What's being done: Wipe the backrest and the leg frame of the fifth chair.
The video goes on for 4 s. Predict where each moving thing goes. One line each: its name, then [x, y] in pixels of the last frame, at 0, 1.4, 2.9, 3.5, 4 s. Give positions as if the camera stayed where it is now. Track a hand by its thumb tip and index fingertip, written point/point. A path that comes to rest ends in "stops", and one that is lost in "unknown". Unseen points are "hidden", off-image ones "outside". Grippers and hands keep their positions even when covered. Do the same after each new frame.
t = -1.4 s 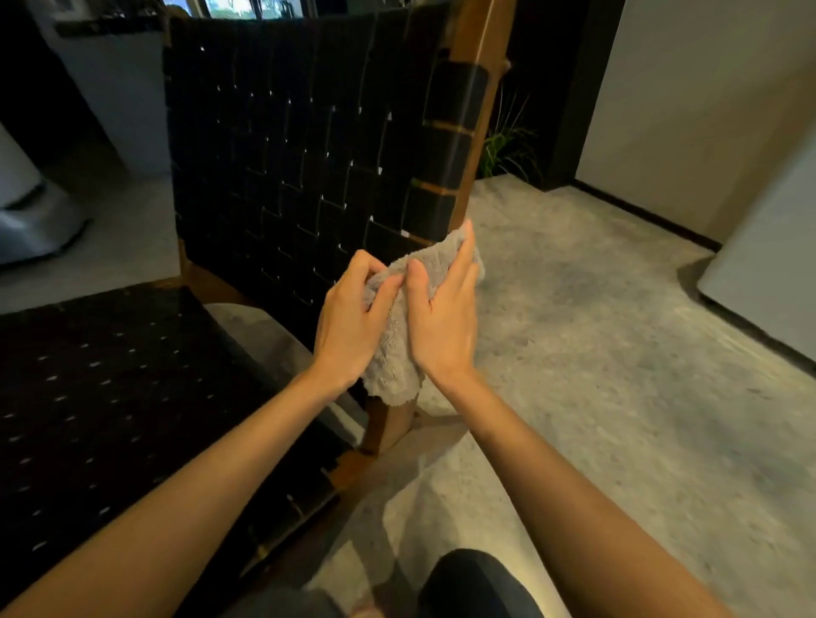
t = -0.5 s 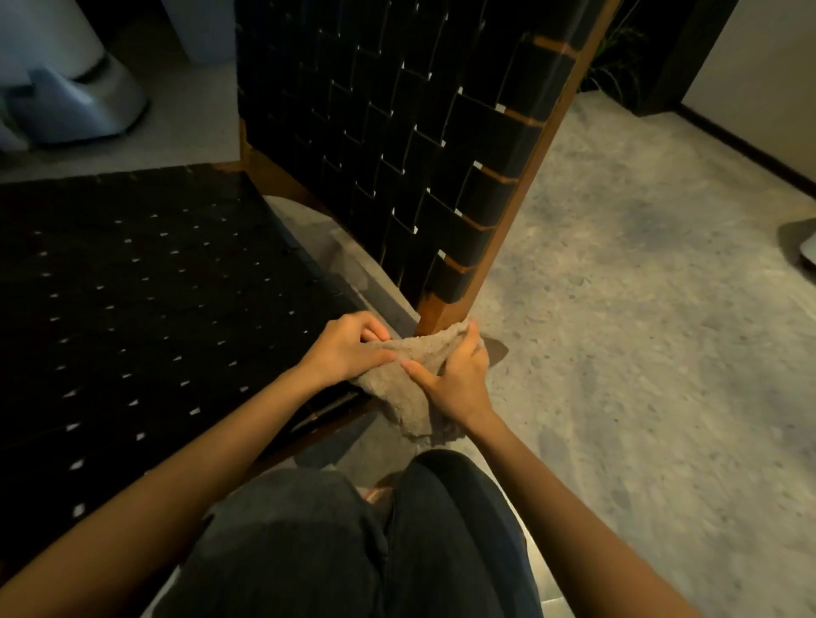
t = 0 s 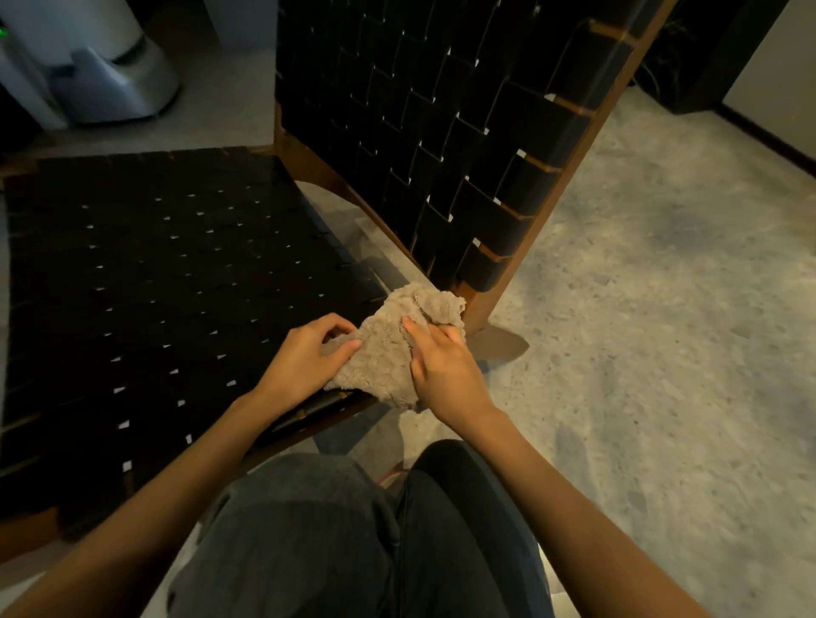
gray cleaning cloth: [395, 344] [535, 336] [503, 340] [472, 342] [511, 350]
left hand: [360, 342]/[363, 331] [472, 323]/[444, 313] [486, 355]/[478, 356] [472, 349]/[439, 364] [508, 354]/[499, 348]
right hand: [409, 347]/[405, 312] [525, 301]/[517, 305] [493, 313]/[484, 304] [480, 344]/[468, 307] [518, 349]/[514, 347]

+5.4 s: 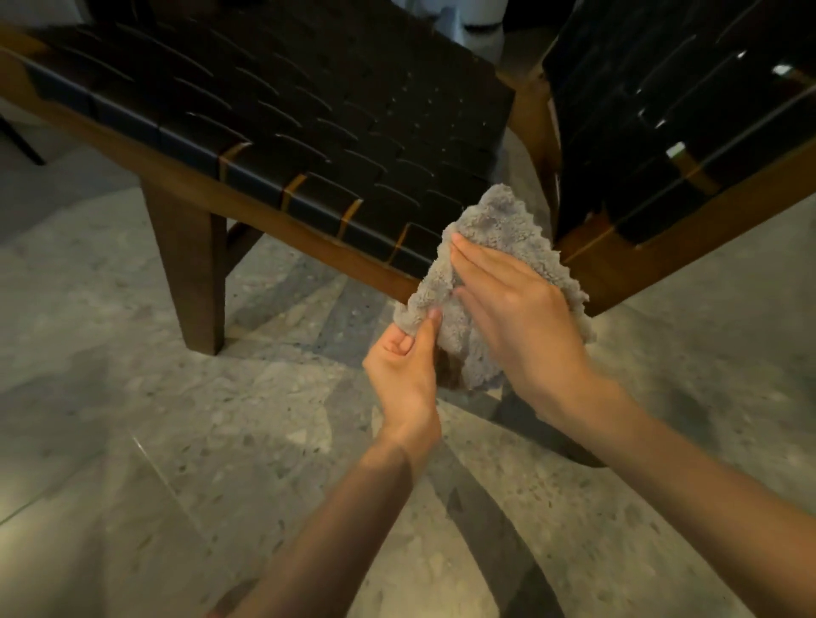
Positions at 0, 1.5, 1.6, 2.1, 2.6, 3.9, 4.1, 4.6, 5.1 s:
gray cleaning cloth: [491, 278] [77, 117] [44, 95] [41, 51] [112, 144] [190, 277] [204, 321] [194, 330] [184, 227]
left hand: [433, 312]/[431, 313] outside outside outside [38, 120]/[31, 131] [177, 270]/[186, 242] [186, 319]/[197, 299] [182, 319]/[191, 298] [157, 199]/[143, 165]
right hand: [471, 304]/[456, 243] [27, 34]/[32, 40] outside [23, 61]/[59, 33] [116, 144]/[104, 130] [186, 271]/[207, 249] [197, 322]/[241, 309] [207, 326]/[220, 314] [195, 228]/[225, 216]

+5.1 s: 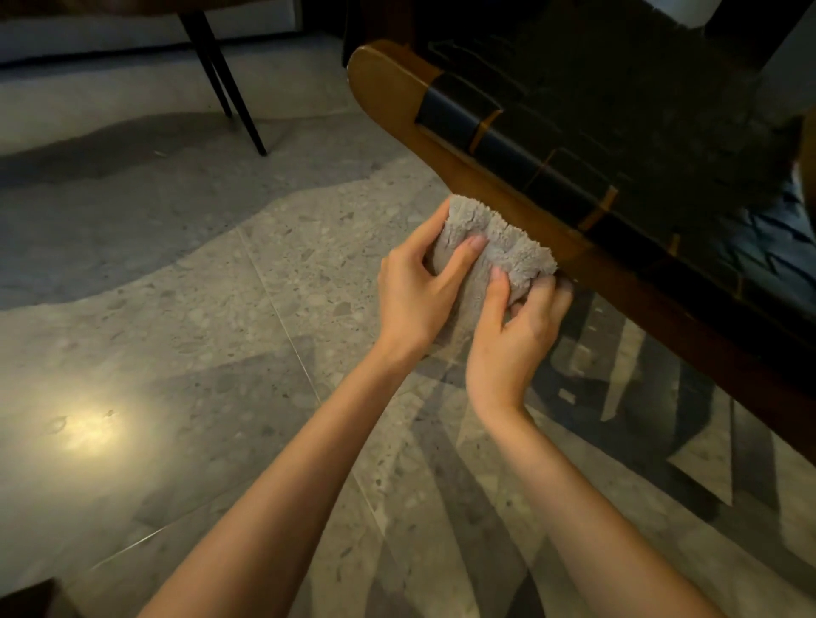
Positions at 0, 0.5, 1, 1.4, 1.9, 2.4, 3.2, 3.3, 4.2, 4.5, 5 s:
gray cleaning cloth: [485, 261] [418, 333] [402, 350] [440, 297] [471, 255] hidden hidden hidden outside outside outside
left hand: [477, 231]/[460, 192] [408, 324]/[418, 326] [398, 343]/[404, 353] [431, 297]/[438, 314] [437, 204]/[420, 213] unknown
right hand: [501, 266]/[522, 253] [429, 341]/[430, 337] [421, 356]/[417, 356] [462, 315]/[468, 311] [484, 246]/[480, 243] unknown

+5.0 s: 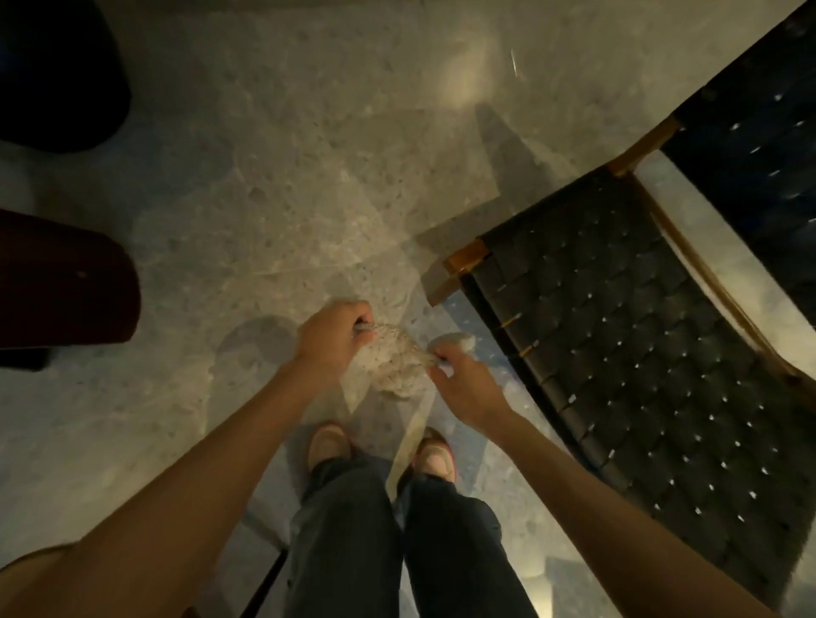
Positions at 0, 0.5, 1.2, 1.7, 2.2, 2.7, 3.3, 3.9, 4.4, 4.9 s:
gray cleaning cloth: [399, 359] [402, 299] [467, 289] [484, 261] [499, 249] [480, 267] [497, 247] [446, 296] [454, 285] [443, 296]
left hand: [374, 329]/[368, 327] [395, 278]/[401, 279] [451, 255]/[450, 249] [471, 259]/[483, 245] [485, 242]/[494, 220] [465, 263]/[477, 255] [480, 247]/[492, 229] [427, 283]/[425, 297] [451, 274]/[459, 261] [432, 294]/[432, 305]
right hand: [430, 362]/[425, 354] [416, 305]/[413, 305] [472, 303]/[480, 294] [464, 268]/[498, 252] [484, 263]/[514, 246] [465, 273]/[492, 256] [485, 260]/[513, 246] [445, 314]/[456, 293] [436, 303]/[458, 284] [439, 305]/[451, 292]

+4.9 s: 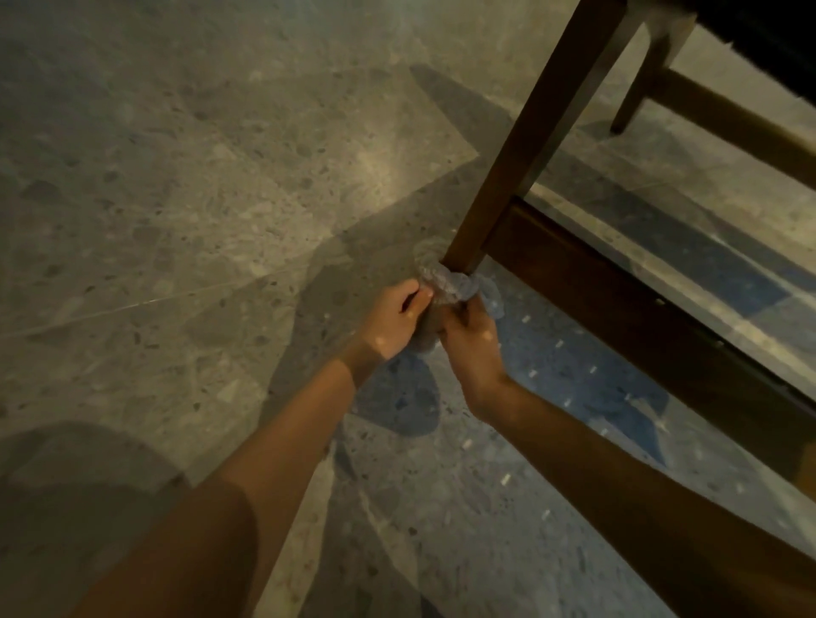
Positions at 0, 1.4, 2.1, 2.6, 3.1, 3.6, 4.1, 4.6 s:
gray cleaning cloth: [446, 291] outside outside outside outside outside outside outside
left hand: [423, 293]/[430, 312] outside outside outside outside outside outside outside
right hand: [444, 310]/[457, 286] outside outside outside outside outside outside outside

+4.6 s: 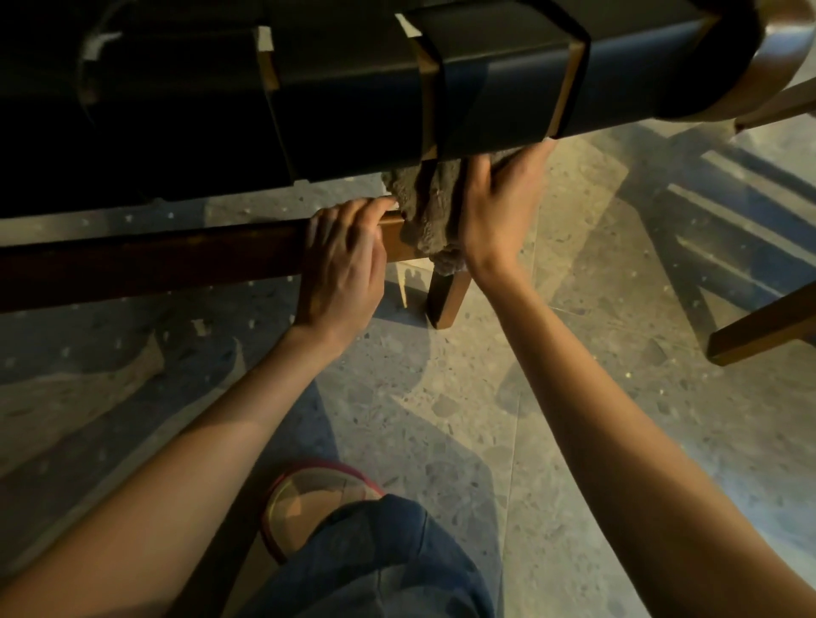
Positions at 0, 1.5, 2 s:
gray cleaning cloth: [433, 204] [366, 229] [333, 230]
left hand: [372, 226]/[380, 197] [330, 285]/[320, 215] [291, 246]/[289, 206]
right hand: [482, 143]/[526, 121] [378, 263]/[414, 186] [348, 267]/[368, 195]

